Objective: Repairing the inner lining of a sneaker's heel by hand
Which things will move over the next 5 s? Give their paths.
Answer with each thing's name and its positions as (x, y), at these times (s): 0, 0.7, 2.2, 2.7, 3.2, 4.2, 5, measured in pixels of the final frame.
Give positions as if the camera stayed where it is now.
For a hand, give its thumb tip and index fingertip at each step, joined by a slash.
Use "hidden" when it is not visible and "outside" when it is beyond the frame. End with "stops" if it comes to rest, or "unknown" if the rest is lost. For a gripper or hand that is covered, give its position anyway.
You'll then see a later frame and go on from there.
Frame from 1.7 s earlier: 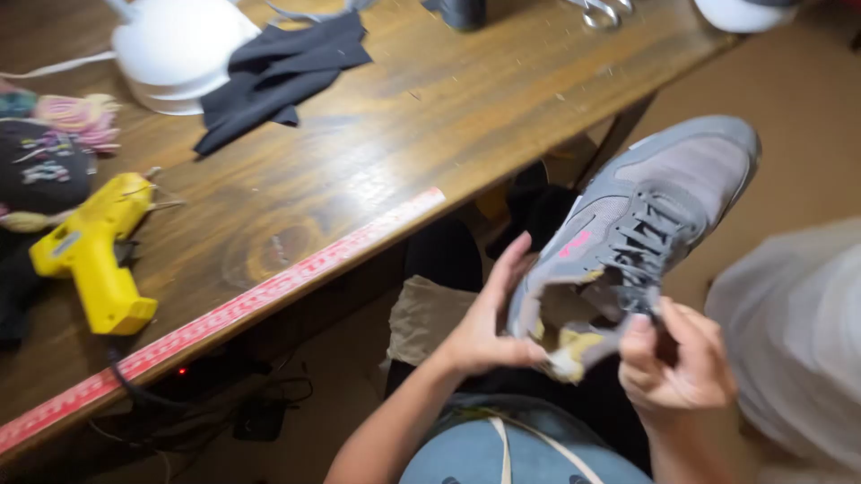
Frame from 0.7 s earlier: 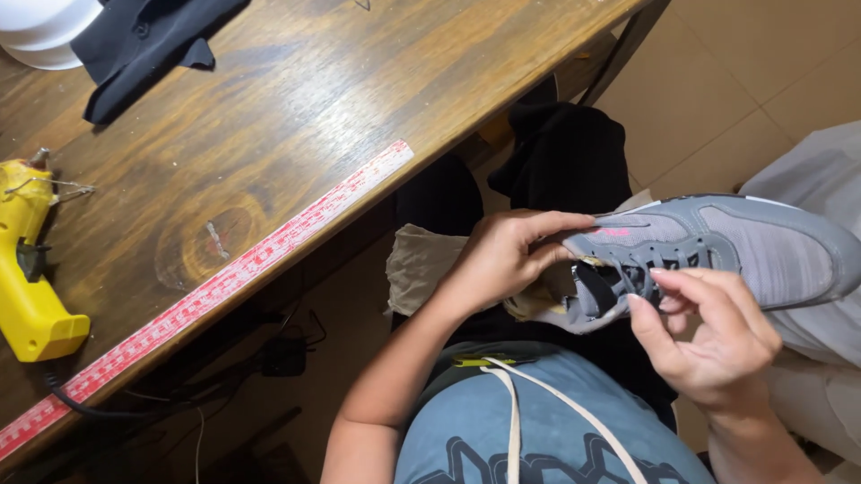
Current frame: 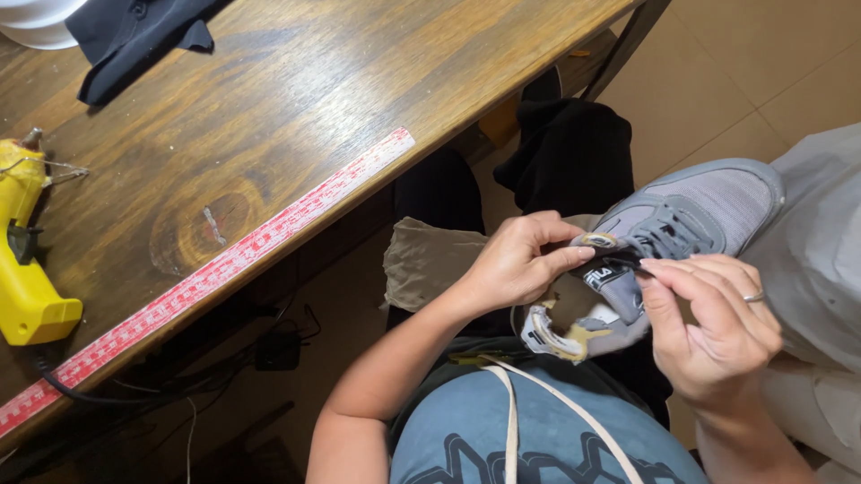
gray sneaker: (652, 255) (645, 245) (676, 254) (652, 248) (622, 260) (610, 291) (601, 303)
sewing needle with thread: hidden hidden (694, 287) (641, 318) hidden hidden hidden
left hand: (591, 253)/(598, 241) (596, 279)/(587, 228) (602, 271)/(612, 256) (554, 286)/(574, 275) (575, 233)/(586, 234) (584, 282)/(601, 264) (577, 278)/(580, 274)
right hand: (651, 266)/(651, 271) (643, 250)/(640, 246) (722, 281)/(713, 274) (661, 303)/(680, 301) (701, 356)/(692, 336) (611, 277)/(604, 267) (633, 230)/(614, 238)

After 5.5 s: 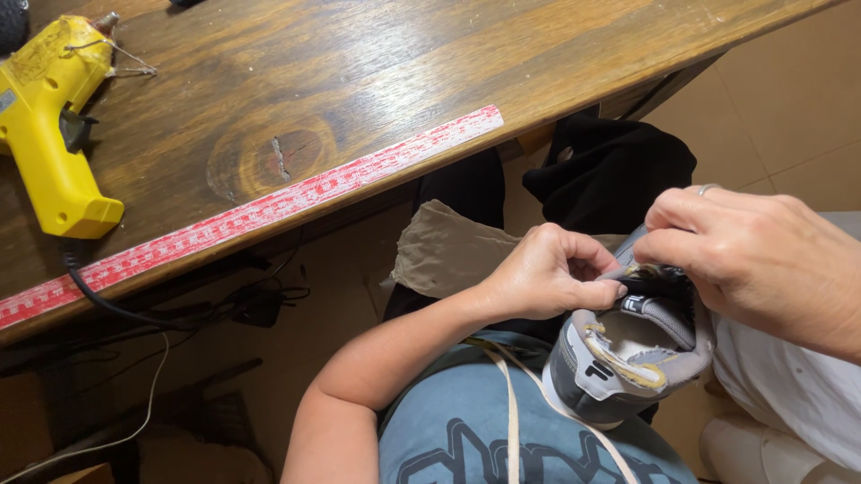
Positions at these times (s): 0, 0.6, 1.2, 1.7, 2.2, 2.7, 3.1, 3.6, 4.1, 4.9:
gray sneaker: (635, 323) (636, 322) (648, 312) (655, 311) (645, 298) (593, 345) (589, 340) (592, 329) (623, 335) (622, 333)
left hand: (616, 292)/(620, 288) (618, 291)/(621, 287) (629, 290)/(632, 285) (634, 294)/(643, 285) (649, 250)/(655, 252) (611, 290)/(617, 290) (605, 288)/(611, 289) (613, 275)/(612, 275) (619, 275)/(619, 277) (624, 274)/(625, 278)
right hand: (686, 249)/(652, 257) (657, 257)/(639, 262) (662, 287)/(652, 258) (671, 295)/(659, 275) (689, 267)/(668, 249) (660, 292)/(651, 307) (653, 288)/(644, 299) (610, 290)/(611, 274) (643, 280)/(645, 272) (676, 263)/(654, 263)

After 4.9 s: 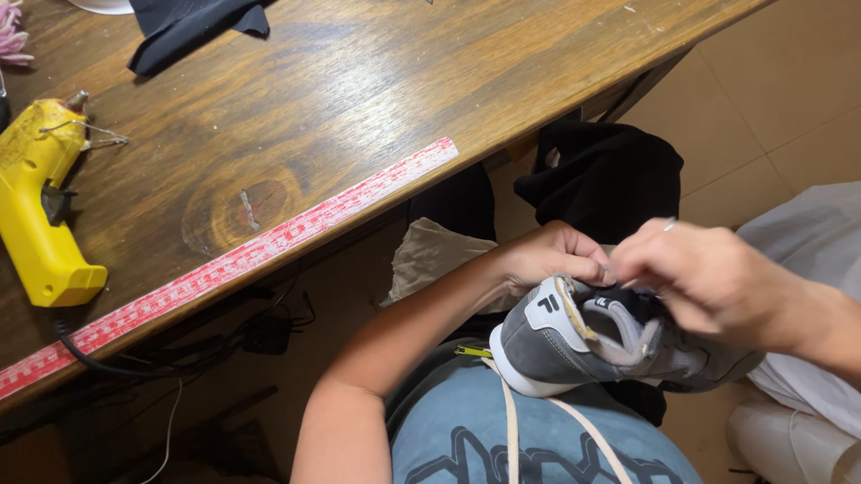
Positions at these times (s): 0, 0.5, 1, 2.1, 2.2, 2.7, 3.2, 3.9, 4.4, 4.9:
gray sneaker: (612, 339) (623, 341) (622, 348) (610, 349) (611, 349) (609, 351) (601, 345) (611, 346) (630, 352) (629, 359)
left hand: (607, 279)/(609, 283) (609, 292)/(614, 288) (619, 300)/(614, 298) (619, 300)/(612, 298) (623, 302)/(617, 302) (623, 306)/(628, 303) (620, 291)/(624, 293) (617, 291)/(619, 291) (629, 307)/(636, 298) (637, 320)/(640, 312)

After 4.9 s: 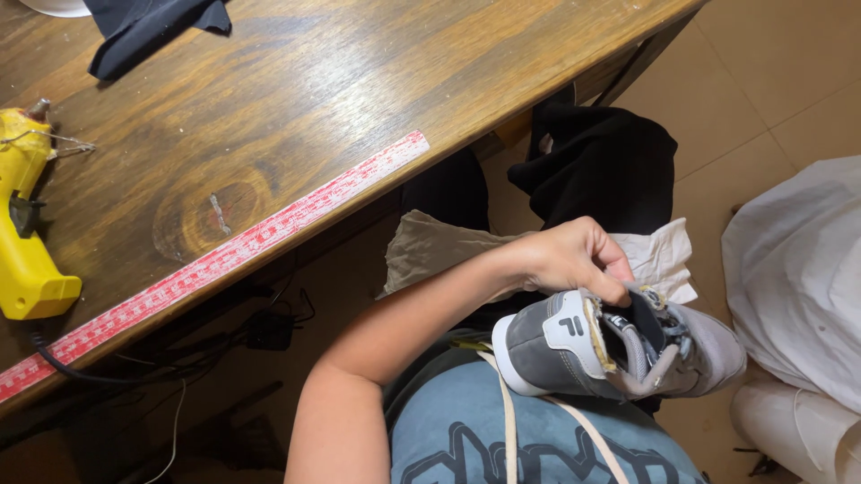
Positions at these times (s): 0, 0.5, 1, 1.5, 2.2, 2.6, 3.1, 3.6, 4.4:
gray sneaker: (619, 344) (615, 335) (607, 319) (569, 334) (545, 202) (534, 212) (611, 224) (630, 191) (628, 187)
left hand: (627, 305)/(630, 297) (607, 258)/(613, 242) (592, 348)/(586, 286) (547, 311)/(535, 324) (563, 258)/(556, 261) (556, 267)/(559, 265) (607, 295)/(618, 292) (609, 219)/(620, 229) (594, 238)/(620, 234)
right hand: (833, 101)/(824, 110) (645, 300)/(653, 301) (598, 261)/(612, 261) (567, 291)/(576, 292) (580, 268)/(592, 276) (640, 213)/(656, 216) (701, 217)/(740, 190) (686, 235)/(677, 218) (657, 242)/(633, 233)

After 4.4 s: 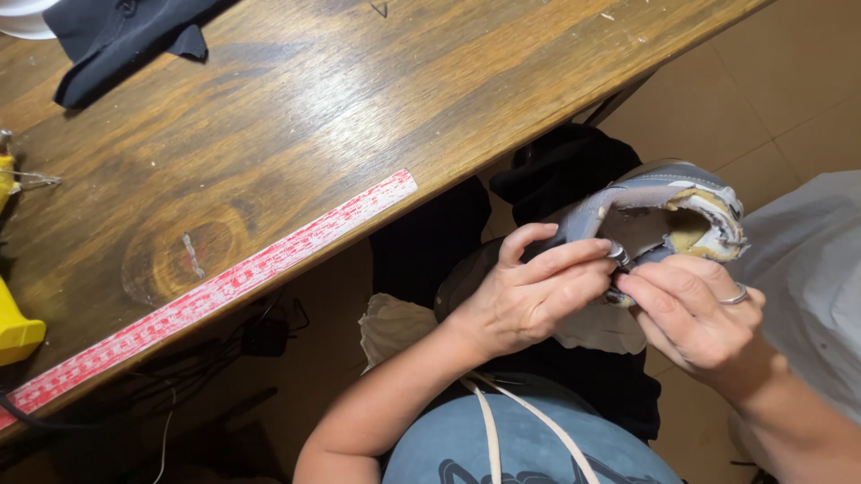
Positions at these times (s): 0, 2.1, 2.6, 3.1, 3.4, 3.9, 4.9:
gray sneaker: (619, 229) (603, 251) (605, 250) (610, 259) (619, 264) (612, 257) (593, 242)
sewing needle with thread: hidden hidden hidden hidden hidden (648, 303) (634, 246)
left hand: (582, 283)/(609, 279) (573, 281)/(603, 308) (591, 274)/(611, 309) (596, 288)/(611, 322) (635, 280)/(626, 313) (628, 283)/(619, 308) (608, 281)/(606, 302)

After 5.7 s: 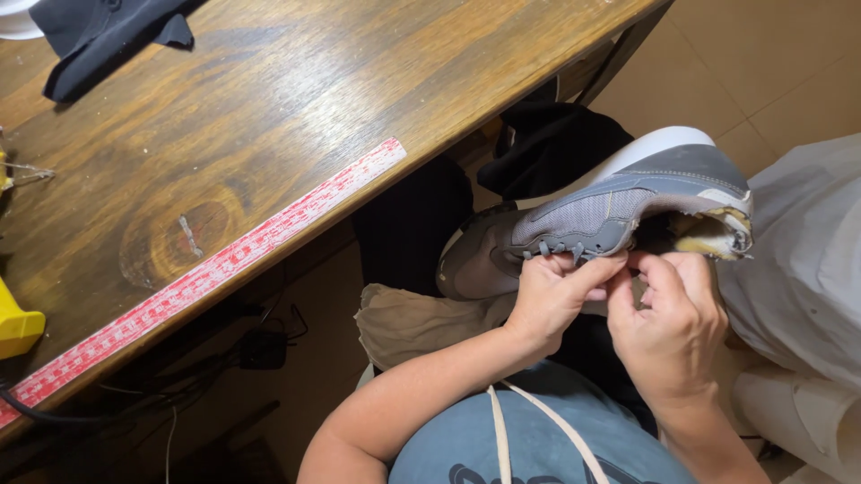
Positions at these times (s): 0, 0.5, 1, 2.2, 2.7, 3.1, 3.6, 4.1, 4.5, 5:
left hand: (620, 259)/(620, 259) (604, 256)/(613, 271) (633, 236)/(611, 283) (615, 238)/(598, 281) (616, 238)/(624, 258) (617, 236)/(624, 257) (609, 244)/(578, 285) (606, 249)/(572, 284) stops
right hand: (626, 269)/(636, 264) (633, 248)/(637, 244) (641, 249)/(644, 253) (660, 215)/(655, 218) unknown

